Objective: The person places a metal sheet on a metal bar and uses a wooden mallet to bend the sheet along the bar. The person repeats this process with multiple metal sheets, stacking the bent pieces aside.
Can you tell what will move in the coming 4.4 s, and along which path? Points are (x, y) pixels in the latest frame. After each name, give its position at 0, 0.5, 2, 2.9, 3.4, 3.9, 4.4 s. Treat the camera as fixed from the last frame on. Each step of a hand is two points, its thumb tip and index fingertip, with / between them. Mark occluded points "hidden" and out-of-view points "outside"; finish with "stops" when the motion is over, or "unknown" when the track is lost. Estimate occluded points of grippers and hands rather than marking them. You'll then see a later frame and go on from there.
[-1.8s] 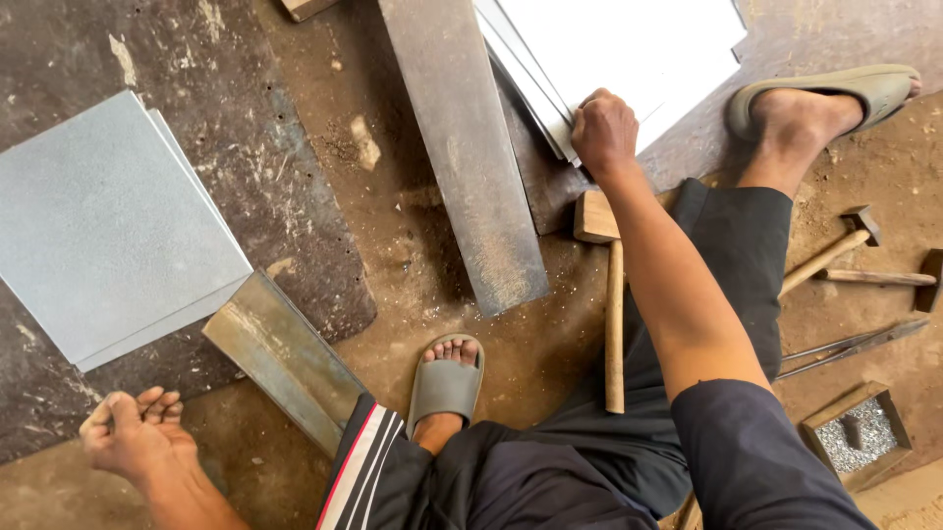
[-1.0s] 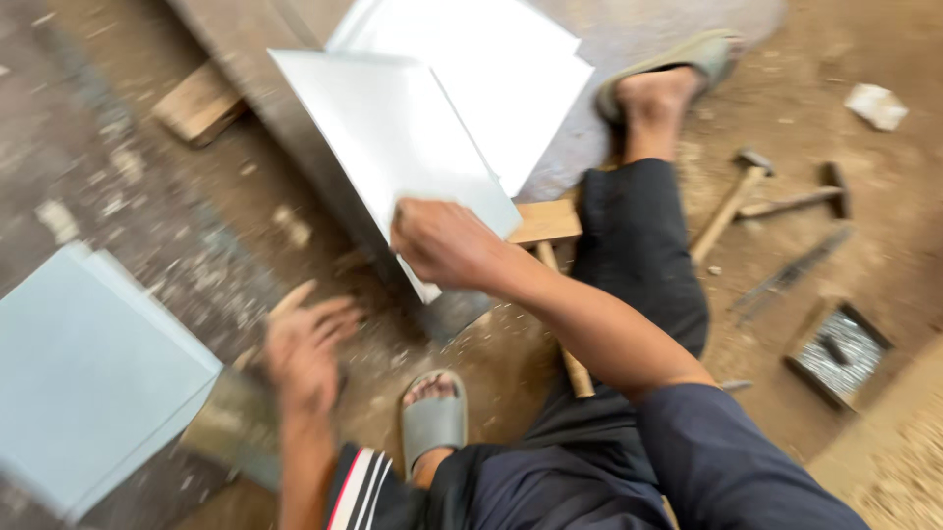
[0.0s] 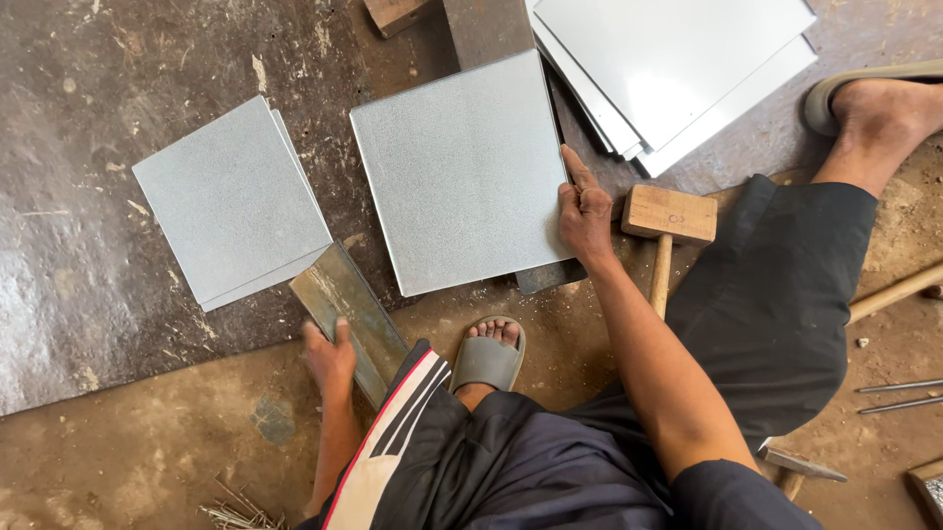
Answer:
steel angle bar: (354, 324) (337, 242) (541, 173) stops
wooden mallet: (665, 250) (665, 250) (669, 185) (605, 84) (617, 94) (618, 118) (596, 107)
left hand: (338, 321)/(308, 317) (334, 252)/(325, 234) (551, 191)/(565, 143) (542, 174)/(560, 160) (550, 191)/(566, 159) stops
right hand: (566, 187)/(557, 165) (575, 181)/(566, 153) (643, 253)/(634, 281) (608, 151)/(601, 195) (617, 162)/(609, 204) (609, 191)/(611, 229) (600, 173)/(609, 214)

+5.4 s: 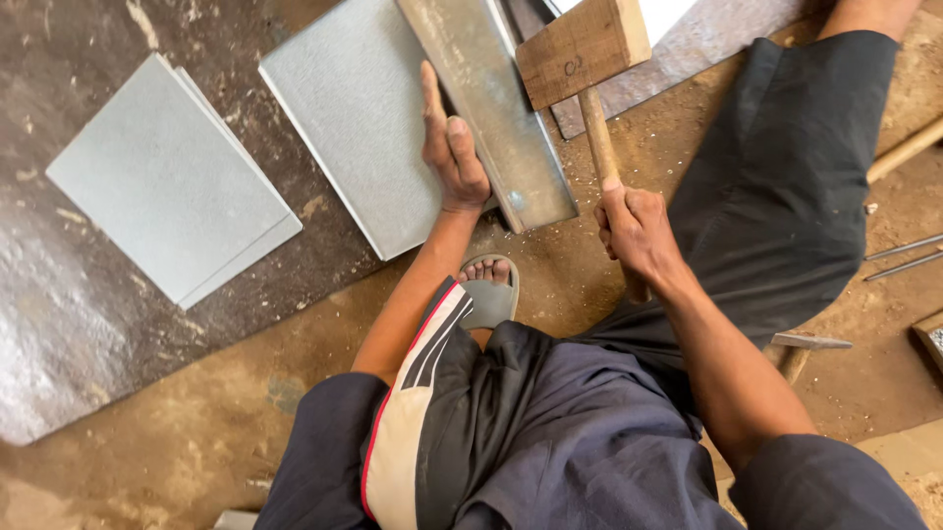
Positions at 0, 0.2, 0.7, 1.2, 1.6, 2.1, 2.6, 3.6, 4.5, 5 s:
steel angle bar: (491, 103) (493, 107) (491, 103) (488, 98) (487, 86) (489, 83) (481, 85) (481, 71) (491, 80) (482, 69)
wooden mallet: (591, 106) (598, 123) (589, 138) (597, 118) (589, 53) (598, 12) (601, 60) (577, 68) (596, 171) (595, 171)
left hand: (454, 123)/(426, 74) (452, 124)/(424, 72) (450, 122)/(423, 72) (451, 117)/(425, 70) (453, 117)/(426, 64) (449, 107)/(413, 53) (468, 100)/(404, 39) (433, 52)/outside (499, 105)/(502, 40) unknown
right hand: (618, 177)/(610, 224) (621, 196)/(611, 239) (614, 207)/(617, 239) (605, 186)/(611, 214) (595, 144)/(605, 179) (609, 102)/(601, 152) (567, 160)/(592, 186) (551, 150)/(574, 165) (612, 247)/(609, 279) (608, 247)/(613, 274)

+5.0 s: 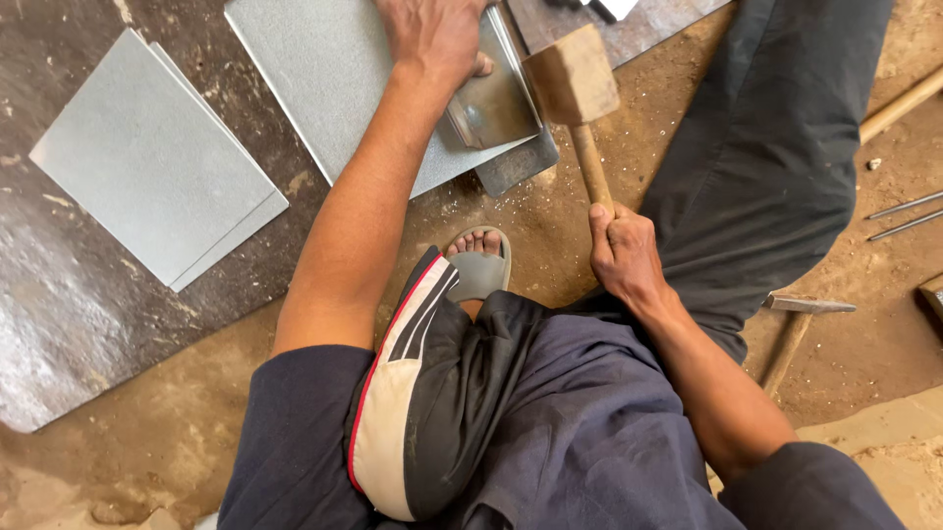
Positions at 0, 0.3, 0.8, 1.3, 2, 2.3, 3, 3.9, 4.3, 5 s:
square galvanized metal sheet: (368, 66) (368, 66) (368, 66) (392, 54) (436, 30) (381, 75) (377, 79) (363, 79) stops
steel angle bar: (461, 31) (452, 21) (435, 2) (424, 11) (290, 54) (422, 73) (447, 136) (482, 83) stops
wooden mallet: (581, 132) (603, 136) (681, 53) (633, 104) (628, 106) (628, 106) (628, 106) (628, 106) (637, 113) outside
right hand: (597, 212)/(603, 240) (607, 207)/(610, 231) (659, 138)/(624, 194) (615, 147)/(653, 154) (515, 138)/(523, 159) (524, 74)/(545, 6) (517, 59)/outside (540, 44)/(541, 17) (632, 147)/(634, 179) (565, 58)/(563, 113)

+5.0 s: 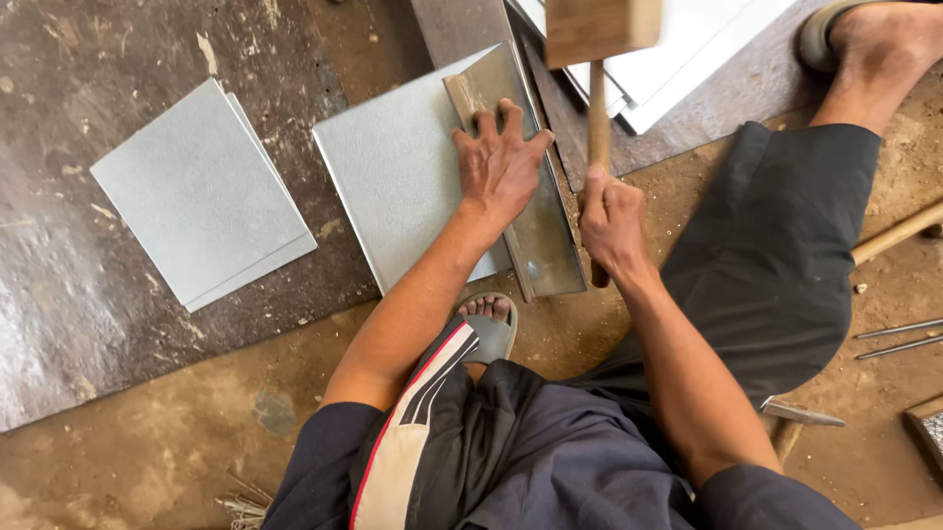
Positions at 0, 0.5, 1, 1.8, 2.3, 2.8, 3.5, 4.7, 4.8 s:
steel angle bar: (517, 174) (521, 173) (517, 175) (518, 170) (522, 176) (523, 171) (524, 165) stops
wooden mallet: (598, 81) (578, 76) (642, 147) (618, 243) (599, 238) (602, 249) (625, 189) (594, 85) (578, 113)
left hand: (523, 155)/(542, 135) (526, 154)/(544, 134) (538, 193)/(547, 131) (532, 175)/(541, 124) (533, 155)/(539, 119) unknown
right hand: (593, 165)/(586, 209) (585, 158)/(591, 193) (640, 231)/(624, 272) (618, 314)/(611, 344) (606, 313)/(611, 341) (608, 316)/(614, 344) (621, 273)/(610, 303) (596, 170)/(603, 204) (600, 185)/(610, 224)

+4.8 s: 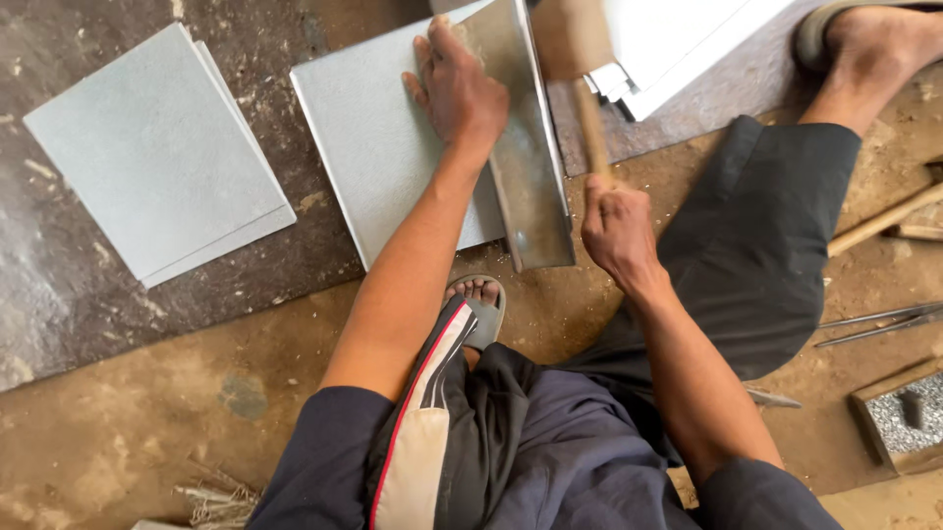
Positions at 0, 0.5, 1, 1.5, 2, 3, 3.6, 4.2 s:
square galvanized metal sheet: (410, 137) (410, 137) (410, 137) (410, 137) (437, 125) (466, 99) (410, 113) (414, 102)
steel angle bar: (516, 140) (517, 146) (520, 137) (511, 131) (478, 139) (445, 159) (500, 114) (500, 111)
wooden mallet: (582, 94) (583, 173) (620, 201) (636, 182) (638, 193) (654, 206) stops
left hand: (476, 79)/(435, 22) (472, 75)/(434, 22) (474, 70)/(433, 16) (443, 128)/(429, 88) (460, 149)/(422, 92) (435, 171)/(395, 93) (477, 124)/(427, 56) (530, 133)/(539, 70)
right hand: (599, 171)/(605, 211) (609, 249)/(610, 275) (619, 267)/(616, 296) (630, 252)/(601, 298) (639, 235)/(631, 266) (572, 158)/(596, 141) (557, 143)/(554, 122) (629, 234)/(645, 241)

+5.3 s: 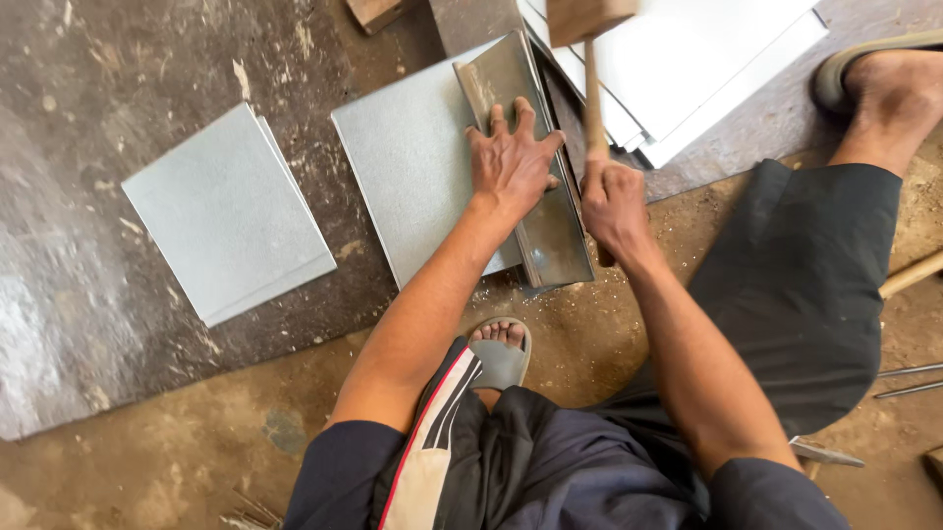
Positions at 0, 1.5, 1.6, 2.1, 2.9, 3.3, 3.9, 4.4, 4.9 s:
steel angle bar: (525, 165) (529, 162) (531, 161) (531, 166) (526, 186) (527, 185) (532, 159) (536, 159) (522, 158)
wooden mallet: (591, 62) (572, 101) (575, 94) (623, 137) (634, 254) (615, 262) (620, 195) (607, 132) (707, 174)
left hand: (555, 185)/(556, 139) (552, 183)/(562, 142) (548, 167)/(566, 131) (505, 141)/(459, 95) (484, 143)/(467, 118) (490, 137)/(458, 95) (502, 142)/(463, 100) (511, 144)/(467, 97) (479, 159)/(451, 120)
right hand: (594, 148)/(589, 195) (598, 170)/(609, 213) (597, 169)/(609, 211) (628, 215)/(617, 256) (635, 334)/(624, 370) (630, 341)/(626, 369) (631, 286)/(630, 318) (628, 230)/(626, 266) (687, 263)/(645, 301)

